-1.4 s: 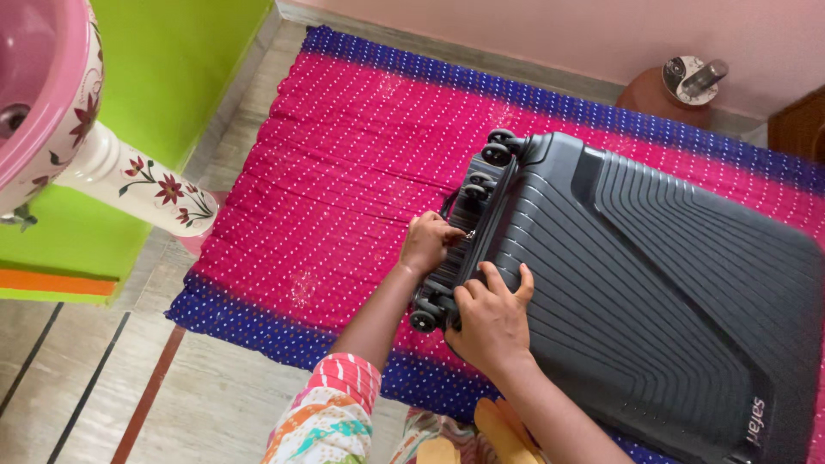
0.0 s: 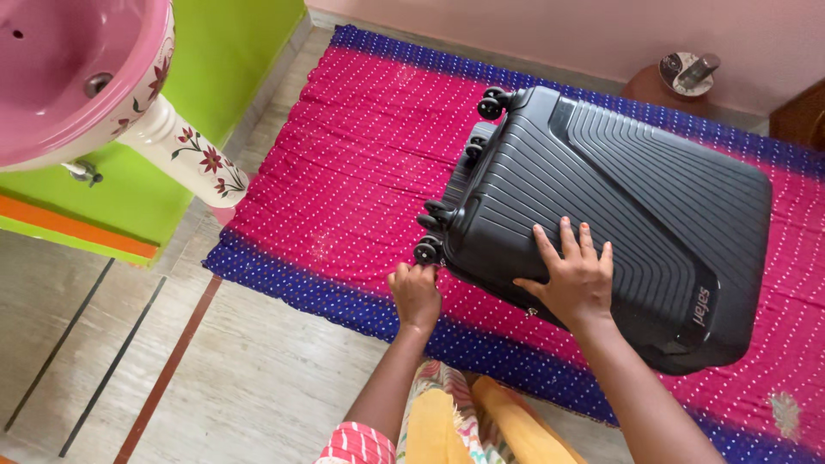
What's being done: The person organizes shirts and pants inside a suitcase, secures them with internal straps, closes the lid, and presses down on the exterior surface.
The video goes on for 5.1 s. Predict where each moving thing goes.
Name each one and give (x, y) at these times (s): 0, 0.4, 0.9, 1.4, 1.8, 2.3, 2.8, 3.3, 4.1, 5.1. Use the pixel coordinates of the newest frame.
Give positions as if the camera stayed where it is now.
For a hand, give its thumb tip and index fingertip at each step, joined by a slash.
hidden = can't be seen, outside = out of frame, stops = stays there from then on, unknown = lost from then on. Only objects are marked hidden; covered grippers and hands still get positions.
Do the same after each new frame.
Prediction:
dark grey hard-shell suitcase: (608, 226) (608, 226) (608, 226) (608, 226) (608, 226) (608, 226) (608, 226) (608, 226) (594, 243) (435, 213)
left hand: (428, 273)/(433, 270) (453, 299)/(455, 293) (515, 333)/(520, 326) (537, 341)/(542, 334) (533, 342)/(538, 333) (423, 327)/(423, 323) (504, 261)/(504, 230) (523, 220)/(510, 175) (505, 173)/(477, 168) (326, 141)/(340, 147)
right hand: (516, 284)/(537, 226) (518, 290)/(534, 230) (538, 296)/(542, 240) (547, 301)/(549, 248) (550, 304)/(550, 251) (551, 304)/(553, 251) (545, 291)/(559, 250) (636, 257)/(688, 241) (748, 280)/(697, 285) (573, 258)/(562, 268)

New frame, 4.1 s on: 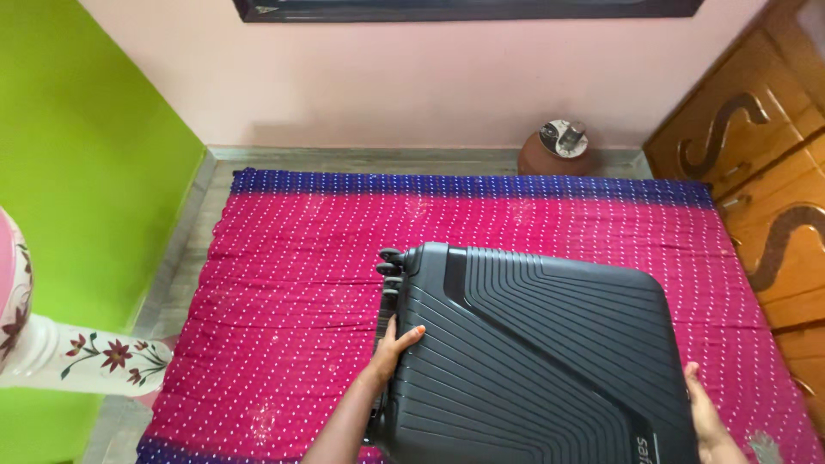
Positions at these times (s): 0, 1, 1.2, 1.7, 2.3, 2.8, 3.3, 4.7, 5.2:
dark grey hard-shell suitcase: (535, 363) (356, 389) (271, 405) (229, 397) (253, 379) (276, 364) (266, 359) (228, 382) (228, 382)
left hand: (421, 328)/(396, 311) (209, 368)/(236, 349) (124, 397)/(155, 392) (100, 407)/(124, 397) (142, 371)/(162, 364) (171, 349)/(186, 336) (183, 348)/(155, 336) (205, 371)/(189, 333) (186, 355)/(173, 316)
right hand: (691, 361)/(648, 368) (520, 390)/(515, 391) (427, 395)/(424, 400) (356, 378)/(359, 387) (363, 363)/(358, 378) (380, 347)/(373, 359) (345, 343)/(378, 335) unknown

